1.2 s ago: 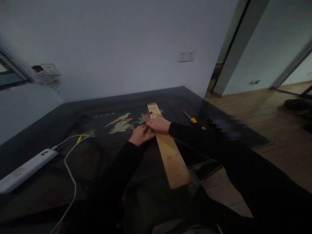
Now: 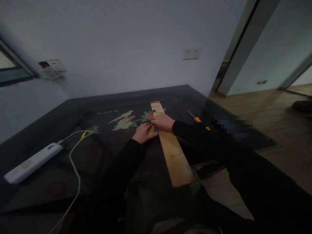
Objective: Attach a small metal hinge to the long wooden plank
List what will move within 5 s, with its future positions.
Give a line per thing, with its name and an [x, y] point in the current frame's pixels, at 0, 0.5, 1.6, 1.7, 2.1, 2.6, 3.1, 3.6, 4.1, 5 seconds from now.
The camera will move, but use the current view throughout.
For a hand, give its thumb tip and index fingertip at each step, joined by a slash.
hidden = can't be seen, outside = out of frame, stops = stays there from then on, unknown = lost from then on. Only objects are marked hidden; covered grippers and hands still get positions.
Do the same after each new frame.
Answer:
small wooden block: [152, 131] [153, 131] [153, 131] [153, 131] [154, 131] [153, 130] [124, 126] [115, 128] stops
left hand: [157, 135]/[154, 126] [157, 135]/[154, 126] [155, 136]/[153, 127] [155, 136]/[153, 127] [155, 136]/[153, 127] [155, 135]/[152, 127] [127, 127]/[122, 121] [119, 127]/[114, 123] [156, 126]/[155, 125] [161, 127]/[158, 124]
right hand: [153, 125]/[153, 125] [153, 126]/[154, 124] [157, 134]/[152, 126] [157, 133]/[152, 126] [156, 131]/[153, 128] [156, 131]/[154, 127] [156, 131]/[154, 128] [156, 131]/[154, 128] [156, 131]/[154, 125] [159, 131]/[157, 126]

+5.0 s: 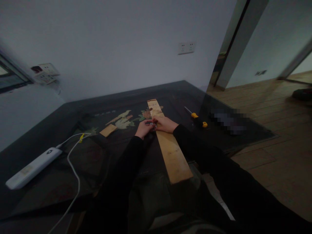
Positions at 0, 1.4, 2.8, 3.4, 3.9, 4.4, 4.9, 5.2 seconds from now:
small metal hinge: [153, 124] [161, 123] [163, 129] [163, 129] [163, 129] stops
left hand: [157, 125]/[154, 123] [161, 124]/[160, 120] [165, 130]/[163, 125] [165, 130]/[163, 126] [165, 129]/[163, 125] [165, 130]/[164, 126] stops
right hand: [155, 130]/[153, 124] [161, 127]/[160, 122] [165, 134]/[160, 127] [164, 133]/[159, 126] [165, 133]/[160, 127] [164, 134]/[160, 127] [164, 133]/[161, 128] [163, 129]/[163, 128]

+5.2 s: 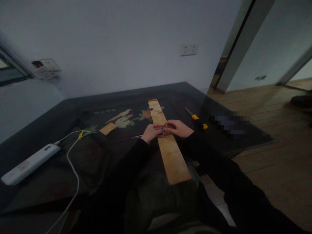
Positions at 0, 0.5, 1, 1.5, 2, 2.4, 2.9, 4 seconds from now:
right hand: [164, 130]/[163, 128] [165, 126]/[163, 126] [166, 126]/[163, 127] [169, 121]/[167, 119] [165, 131]/[165, 130] [165, 135]/[167, 132] [165, 134]/[166, 132] [165, 127]/[165, 127]

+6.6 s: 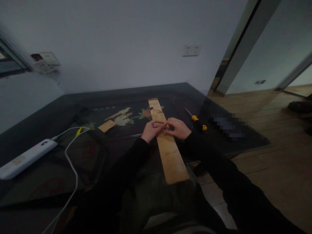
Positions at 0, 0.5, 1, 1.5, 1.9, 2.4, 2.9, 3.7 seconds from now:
left hand: [166, 127]/[163, 124] [164, 130]/[162, 127] [165, 131]/[164, 127] [165, 132]/[166, 125] [166, 134]/[166, 126] [163, 130]/[164, 126] [159, 129]/[162, 125] [160, 130]/[162, 128]
right hand: [163, 133]/[164, 129] [164, 135]/[164, 132] [169, 120]/[170, 123] [164, 126]/[163, 125] [164, 131]/[163, 130] stops

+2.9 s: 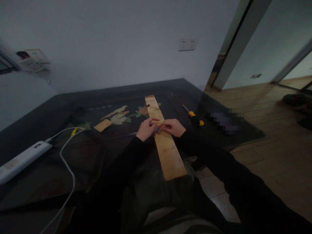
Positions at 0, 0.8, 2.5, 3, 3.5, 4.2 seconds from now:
long wooden plank: [162, 138] [162, 138] [162, 138] [162, 138] [162, 138] [155, 136]
small metal hinge: [157, 130] [158, 131] hidden [96, 138] stops
left hand: [156, 126]/[159, 122] [157, 127]/[159, 125] [105, 138]/[106, 136] [104, 135]/[106, 131] [119, 138]/[121, 134] [120, 135]/[121, 134]
right hand: [160, 129]/[158, 128] [160, 128]/[159, 127] [110, 133]/[109, 134] [106, 129]/[106, 124] [182, 131]/[179, 127] [146, 151]/[146, 136]

